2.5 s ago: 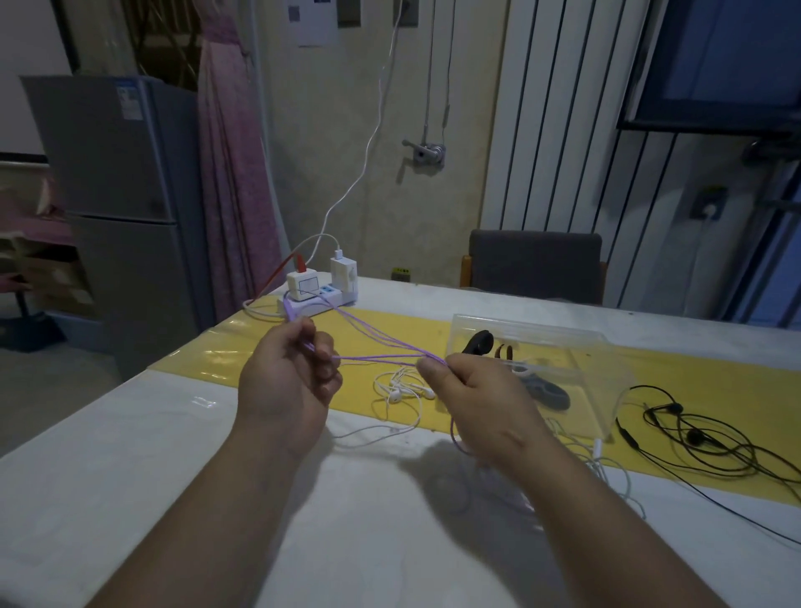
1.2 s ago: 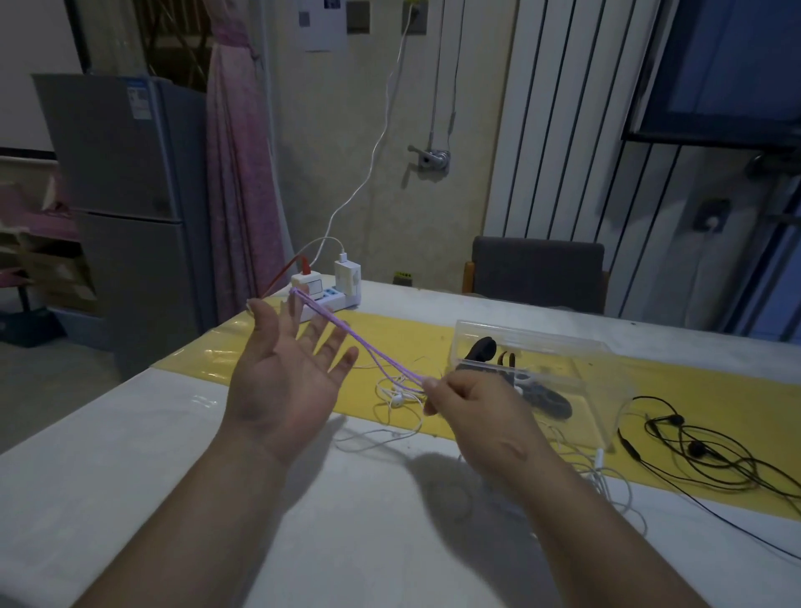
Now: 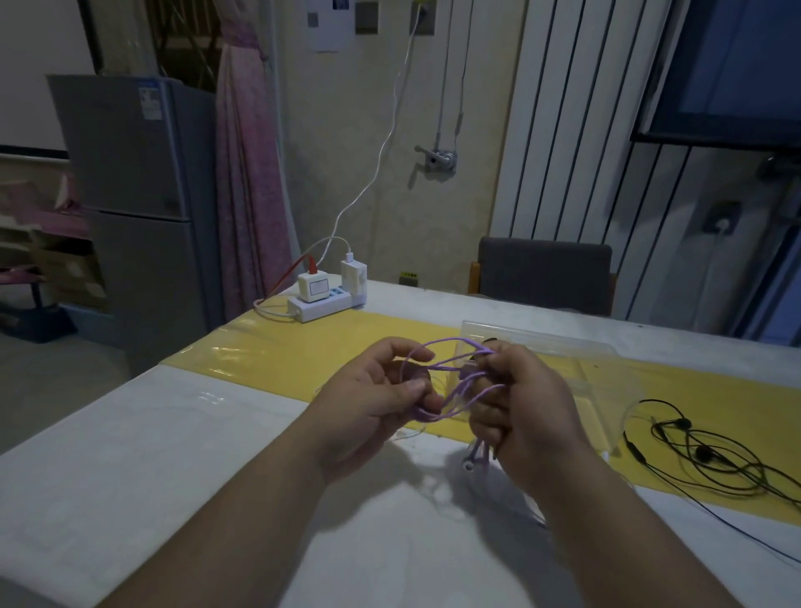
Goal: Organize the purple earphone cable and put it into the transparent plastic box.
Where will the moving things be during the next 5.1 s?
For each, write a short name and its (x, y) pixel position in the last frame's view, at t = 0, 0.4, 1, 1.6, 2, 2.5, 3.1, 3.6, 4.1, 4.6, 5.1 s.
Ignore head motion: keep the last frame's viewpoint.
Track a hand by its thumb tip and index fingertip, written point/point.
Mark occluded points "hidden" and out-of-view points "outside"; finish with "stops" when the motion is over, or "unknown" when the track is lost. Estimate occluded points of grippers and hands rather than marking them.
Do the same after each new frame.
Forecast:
purple earphones: (453, 382) (480, 385) (454, 433) (471, 446) (469, 459) (484, 473) (490, 471) (464, 466) stops
white earphones: (411, 430) (411, 430) (411, 430) (411, 430) (411, 430) (411, 430) (411, 430) (411, 430) (409, 392) (419, 389) (424, 378)
left hand: (430, 392)/(433, 363) (421, 390)/(417, 376) (429, 417)/(448, 418) (438, 414)/(471, 410) (471, 429)/(485, 424) (459, 419)/(474, 413) (442, 413)/(470, 410) (375, 382)/(413, 374) (390, 411)/(370, 415) (409, 350)/(407, 362) (351, 333)/(353, 367)
right hand: (480, 366)/(489, 368) (482, 369)/(494, 373) (449, 465)/(454, 480) (474, 472)/(478, 475) (459, 468)/(460, 463) (491, 455)/(481, 449) (488, 409)/(481, 414) (474, 397)/(468, 405) (446, 399)/(444, 405) (441, 378)/(434, 385) (550, 329)/(537, 331)

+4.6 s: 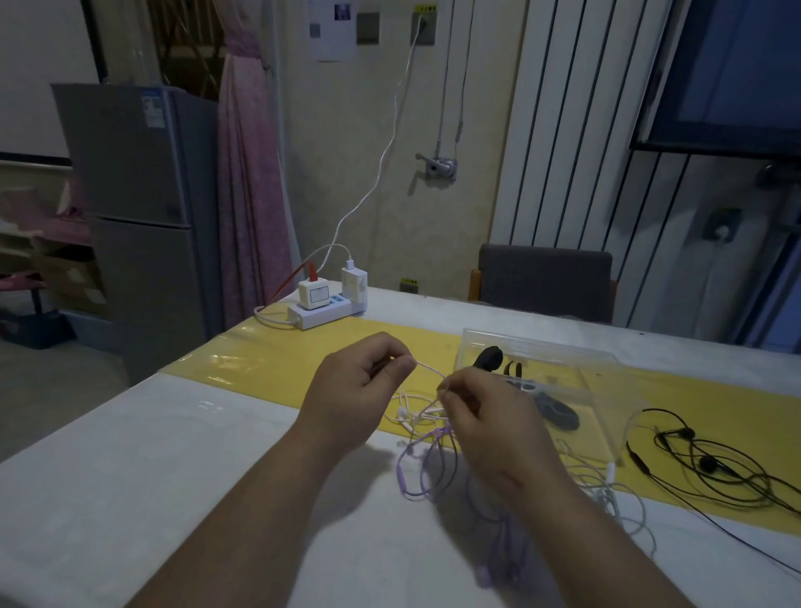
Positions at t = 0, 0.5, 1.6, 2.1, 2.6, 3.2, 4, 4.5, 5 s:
white earphones: (421, 399) (426, 388) (493, 422) (408, 379) (405, 389) (407, 383) (422, 404) (413, 407) (422, 399)
left hand: (410, 359)/(408, 371) (351, 341)/(353, 376) (476, 424)/(475, 411) (370, 327)/(373, 346) (367, 336)/(366, 360) (374, 345)/(374, 339) (380, 335)/(387, 331) (375, 326)/(381, 328) (331, 316)/(349, 336)
right hand: (442, 387)/(435, 394) (551, 337)/(538, 339) (496, 333)/(479, 332) (515, 345)/(525, 342) (518, 377)/(546, 358) (505, 385)/(521, 364) (437, 386)/(428, 356) (438, 382)/(440, 367) (478, 361)/(481, 349)

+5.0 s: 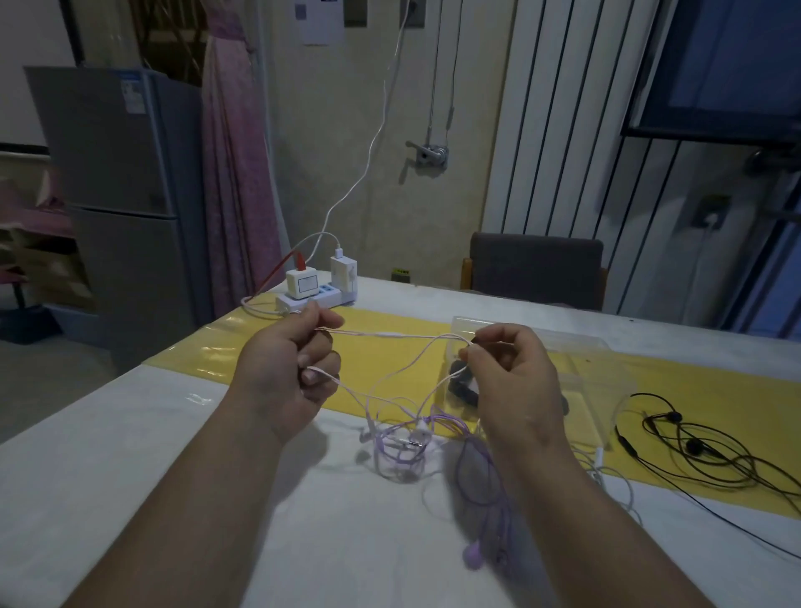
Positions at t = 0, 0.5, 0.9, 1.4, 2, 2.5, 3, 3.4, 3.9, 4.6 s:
white earphones: (400, 382) (400, 382) (394, 377) (392, 385) (395, 395) (391, 395) (374, 385) (390, 385) (401, 385) (389, 380)
left hand: (317, 304)/(335, 324) (341, 306)/(375, 313) (329, 298)/(359, 306) (344, 305)/(379, 312) (352, 309)/(387, 322) (341, 304)/(370, 310) (308, 291)/(335, 297) (298, 290)/(325, 321) (342, 300)/(382, 311) (303, 314)/(316, 333)
right hand: (466, 347)/(470, 336) (445, 366)/(450, 349) (451, 384)/(449, 368) (424, 386)/(426, 369) (408, 400)/(417, 392) (415, 414)/(413, 407) (435, 405)/(427, 397) (464, 354)/(466, 355) (425, 388)/(423, 387) (476, 351)/(467, 349)

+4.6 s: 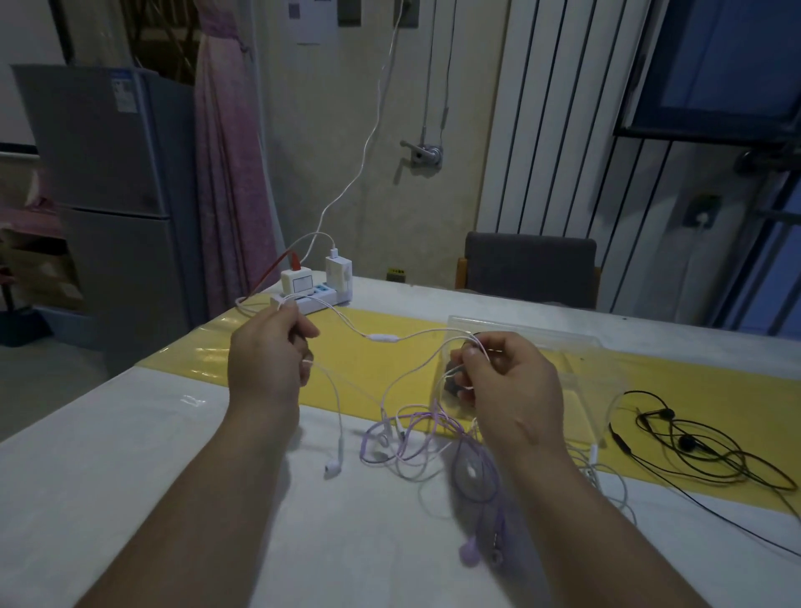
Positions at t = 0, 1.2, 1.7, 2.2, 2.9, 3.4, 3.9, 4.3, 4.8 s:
purple earphones: (448, 461) (448, 461) (448, 461) (448, 461) (448, 461) (448, 461) (462, 438) (463, 429) (453, 441)
white earphones: (386, 380) (412, 359) (410, 358) (411, 347) (410, 343) (405, 342) (404, 342) (403, 345) (399, 346)
left hand: (299, 314)/(312, 333) (297, 300)/(312, 324) (346, 369)/(346, 319) (387, 340)/(379, 363) (356, 318)/(371, 333) (347, 312)/(365, 323) (341, 312)/(360, 318) stops
right hand: (472, 350)/(463, 348) (498, 332)/(491, 337) (488, 326)/(479, 329) (475, 333)/(473, 328) (482, 329)/(475, 331) (443, 428)/(439, 421) (465, 359)/(468, 368) (475, 343)/(469, 358) (450, 366)/(448, 381)

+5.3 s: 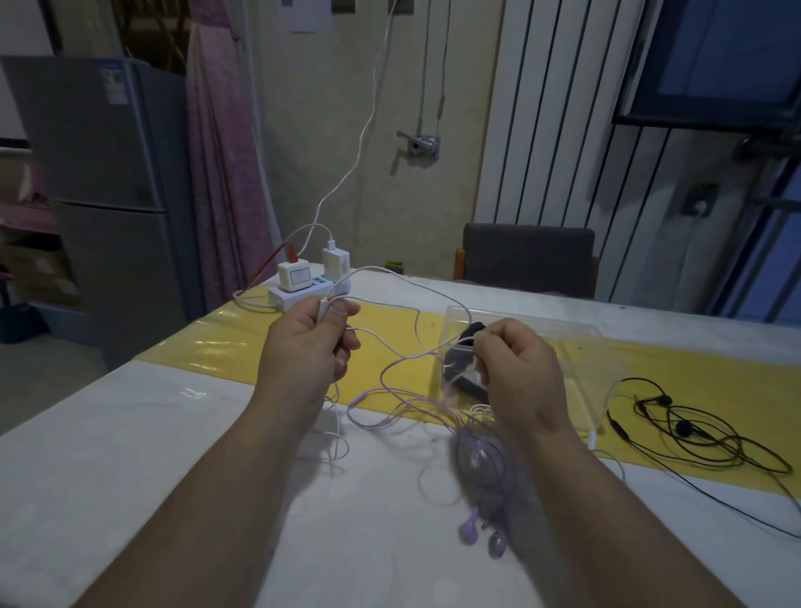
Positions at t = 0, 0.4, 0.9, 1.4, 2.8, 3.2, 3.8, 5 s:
white earphones: (400, 338) (379, 328) (386, 337) (397, 344) (391, 342) (393, 345) (379, 372) (391, 367)
left hand: (337, 302)/(355, 310) (320, 293)/(344, 302) (343, 299)/(365, 310) (338, 302)/(355, 314) (339, 301)/(361, 316) (343, 308)/(360, 317) (369, 328)/(381, 338) (353, 321)/(372, 328)
right hand: (479, 338)/(480, 355) (435, 353)/(431, 387) (369, 376)/(373, 365) (422, 354)/(426, 362) (441, 358)/(425, 302) (444, 324)/(428, 301) (476, 289)/(459, 337) (458, 340)/(450, 370)

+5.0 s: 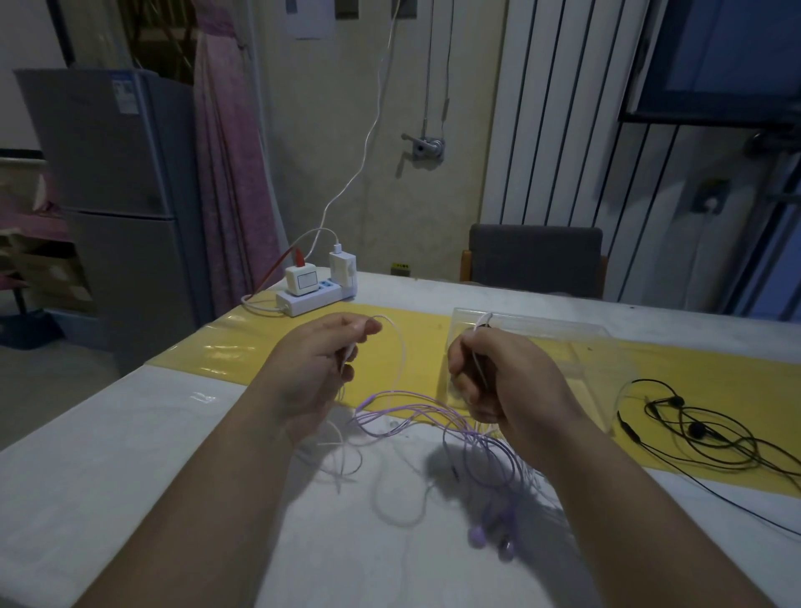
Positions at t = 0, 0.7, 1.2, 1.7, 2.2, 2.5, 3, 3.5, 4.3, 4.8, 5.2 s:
white earphones: (398, 370) (380, 373) (396, 380) (393, 375) (394, 375) (386, 381) (380, 388) (398, 384) (401, 361) (393, 354) (393, 370)
left hand: (360, 325)/(379, 331) (355, 326)/(350, 328) (346, 347)/(331, 352) (353, 348)/(344, 354) (379, 333)/(373, 337) (376, 333)/(359, 347) (377, 330)/(361, 351) (389, 337)/(368, 355) (352, 317)/(360, 294) (310, 309)/(320, 319) (350, 353)/(366, 314)
right hand: (464, 342)/(457, 372) (486, 330)/(473, 357) (554, 298)/(551, 323) (544, 298)/(546, 324) (422, 354)/(402, 373) (397, 371)/(398, 383) (434, 337)/(422, 363) (392, 388)/(400, 377) (457, 352)/(456, 380) (443, 353)/(436, 369) (413, 368)/(404, 394)

